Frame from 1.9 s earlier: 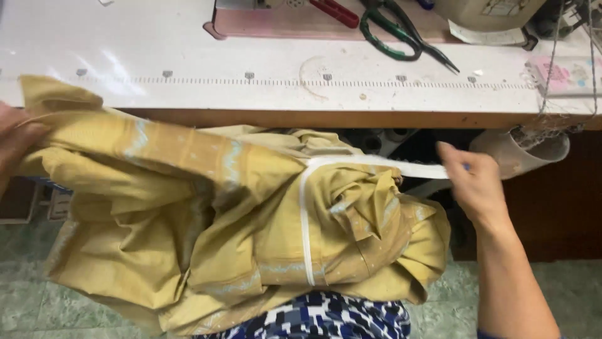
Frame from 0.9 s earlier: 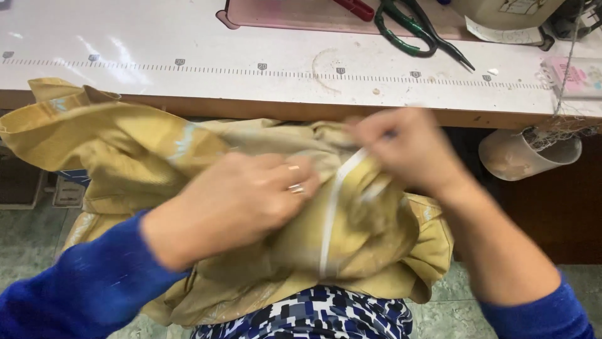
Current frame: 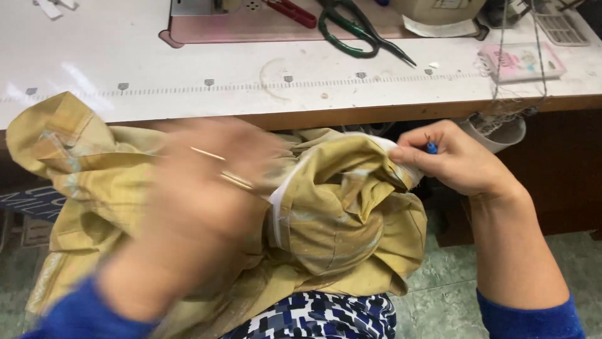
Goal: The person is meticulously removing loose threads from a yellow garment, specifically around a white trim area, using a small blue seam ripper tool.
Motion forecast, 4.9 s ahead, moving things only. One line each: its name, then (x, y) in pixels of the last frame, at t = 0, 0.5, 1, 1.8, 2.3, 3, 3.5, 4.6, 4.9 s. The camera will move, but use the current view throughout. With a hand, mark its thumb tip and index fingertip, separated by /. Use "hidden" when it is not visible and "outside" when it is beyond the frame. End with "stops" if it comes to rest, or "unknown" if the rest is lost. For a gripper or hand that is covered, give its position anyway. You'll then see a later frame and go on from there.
yellow patterned garment with white zipper trim: (254, 221) (237, 208) (244, 203) (222, 213) (218, 208) (215, 209) (212, 209) (213, 218) (209, 222)
small blue seam ripper: (431, 147) (437, 156) (444, 166) (389, 168) (423, 150) (352, 161) (366, 164) (356, 170) (345, 177)
left hand: (251, 168)/(269, 148) (376, 169)/(346, 184) (391, 176)/(356, 192) (372, 195)/(358, 190) (288, 218)/(271, 243) (281, 298)/(265, 300) (337, 202)/(321, 240) (319, 206)/(313, 204) (314, 225)/(297, 255)
right hand: (387, 152)/(401, 177) (384, 162)/(374, 156) (395, 153)/(395, 166) (351, 153)/(382, 192) (379, 151)/(404, 178) (320, 160)/(305, 156) (322, 176)/(332, 189) (320, 170)/(342, 190) (309, 161)/(334, 191)

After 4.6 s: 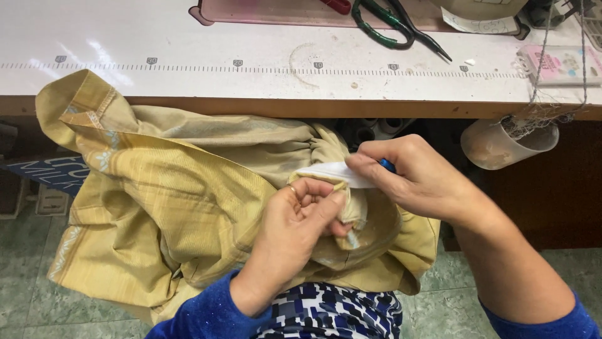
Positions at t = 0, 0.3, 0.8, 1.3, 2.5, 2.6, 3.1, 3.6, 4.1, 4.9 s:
yellow patterned garment with white zipper trim: (235, 202) (231, 205) (230, 201) (236, 210) (235, 220) (234, 218) (254, 215) (245, 218) (221, 218) (234, 214)
small blue seam ripper: (386, 165) (372, 172) (390, 133) (350, 227) hidden hidden hidden (333, 188) (189, 120) (247, 132)
left hand: (344, 199)/(336, 197) (338, 217)/(318, 246) (302, 278)/(278, 294) (330, 142)/(295, 159) (250, 116)/(239, 132) (228, 119)/(220, 139) (71, 121)/(76, 153) (160, 135)/(150, 173) (197, 172)/(174, 186) (211, 215)/(190, 234)
right hand: (348, 162)/(368, 185) (336, 153)/(359, 185) (358, 122)/(389, 154) (295, 236)/(327, 171) (302, 177)/(284, 173) (323, 200)/(296, 197) (434, 170)/(436, 165) (298, 174)/(287, 153) (147, 149)/(182, 155) (221, 134)/(231, 148)

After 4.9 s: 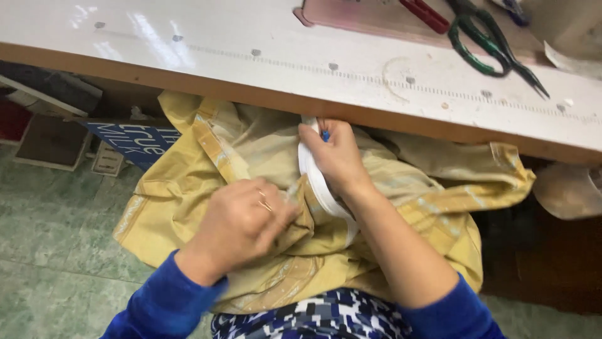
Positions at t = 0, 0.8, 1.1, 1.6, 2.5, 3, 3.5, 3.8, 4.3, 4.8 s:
yellow patterned garment with white zipper trim: (306, 212) (315, 213) (320, 205) (322, 202) (324, 199) (322, 210) (335, 221) (339, 221) (315, 215) (311, 210)
small blue seam ripper: (325, 135) (345, 165) (354, 179) (394, 156) (412, 234) (484, 248) (509, 198) (501, 216) (454, 234) (470, 259)
left hand: (295, 209)/(270, 223) (300, 220)/(274, 194) (339, 216)/(316, 225) (322, 294)/(297, 293) (346, 231)/(335, 207) (428, 197)/(426, 206) (452, 120)/(441, 136) (430, 139)/(412, 160) (391, 147)/(381, 163) (271, 111)/(262, 137)
right hand: (300, 133)/(307, 148) (317, 140)/(341, 175) (318, 176)/(342, 203) (381, 137)/(388, 157) (382, 231)/(373, 212) (438, 226)/(429, 212) (467, 183)/(466, 153) (452, 187)/(460, 164) (421, 204)/(416, 203) (442, 254)/(430, 236)

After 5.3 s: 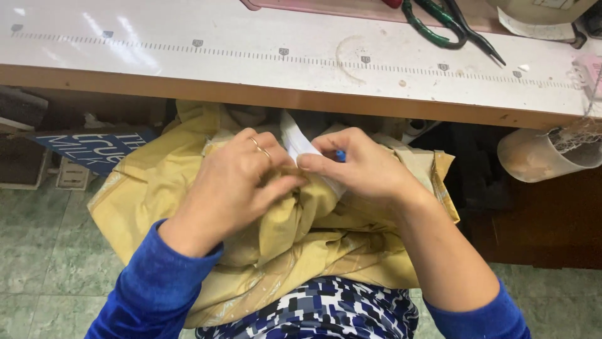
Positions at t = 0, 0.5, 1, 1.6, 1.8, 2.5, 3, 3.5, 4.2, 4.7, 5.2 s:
yellow patterned garment with white zipper trim: (273, 212) (271, 203) (277, 212) (273, 193) (278, 186) (292, 204) (281, 203) (192, 204) (297, 206) (297, 206) (301, 230)
small blue seam ripper: (340, 155) (328, 154) (370, 125) (363, 171) (357, 173) hidden hidden hidden (510, 205) (439, 214) (560, 224)
left hand: (305, 182)/(285, 171) (319, 236)/(311, 250) (217, 223)/(192, 230) (309, 208)/(318, 192) (314, 204)/(308, 190) (174, 234)/(167, 223) (220, 210)/(187, 162) outside/(47, 210) (276, 190)/(262, 129) (199, 231)/(219, 181) (153, 132)/(198, 116)
right hand: (299, 157)/(303, 173) (317, 144)/(325, 160) (354, 121)/(351, 144) (322, 171)/(328, 185) (317, 177)/(314, 181) (406, 148)/(406, 170) (437, 157)/(402, 196) outside (530, 175)/(509, 197) (416, 206)/(392, 191) unknown

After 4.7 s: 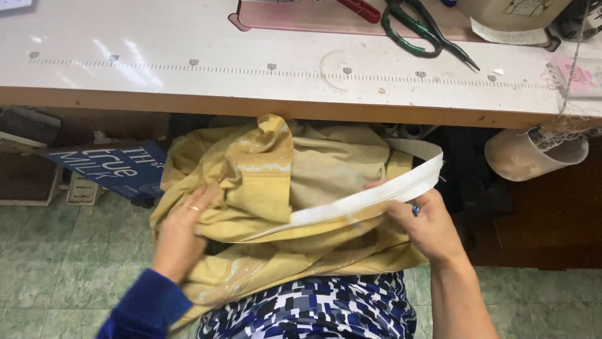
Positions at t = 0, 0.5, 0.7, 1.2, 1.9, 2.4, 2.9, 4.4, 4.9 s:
yellow patterned garment with white zipper trim: (287, 207) (284, 226) (295, 217) (295, 220) (306, 219) (311, 198) (312, 194) (268, 205) (275, 216)
small blue seam ripper: (416, 209) (538, 217) (579, 220) (589, 244) (553, 251) (522, 257) (523, 232) (401, 194) (436, 173)
left hand: (196, 236)/(215, 187) (148, 138)/(188, 124) (264, 166)/(260, 149) (118, 208)/(149, 195) (255, 170)/(276, 135) (492, 238)/(516, 226) (479, 249)/(476, 259) (384, 218)/(361, 225) (221, 297)/(192, 308)

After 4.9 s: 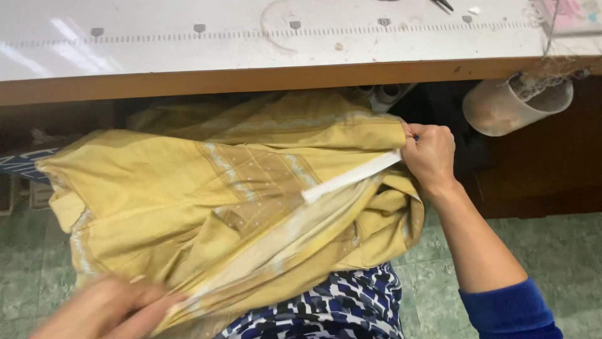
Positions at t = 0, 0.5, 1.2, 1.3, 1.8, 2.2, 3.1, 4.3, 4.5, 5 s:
yellow patterned garment with white zipper trim: (240, 207) (241, 216) (262, 213) (258, 211) (254, 210) (238, 206) (245, 210) (239, 211) (245, 211) (237, 203)
small blue seam ripper: (415, 137) (425, 138) (441, 138) (443, 140) (422, 127) (332, 154) (384, 118) (404, 129) (394, 121) (300, 158)
left hand: (188, 303)/(157, 319) (282, 169)/(298, 142) (266, 141)/(274, 146) (200, 147)/(209, 142) (128, 128)/(97, 84) (317, 192)/(276, 207) (137, 281)/(101, 306) (103, 162)/(102, 181) (108, 166)/(89, 163) (287, 202)/(247, 183)
right hand: (404, 125)/(421, 149) (389, 126)/(414, 161) (415, 121)/(433, 153) (417, 122)/(446, 153) (393, 114)/(397, 123) (310, 149)/(335, 162) (360, 110)/(387, 135) (382, 108)/(412, 140) (371, 106)/(402, 135) (273, 146)/(300, 170)

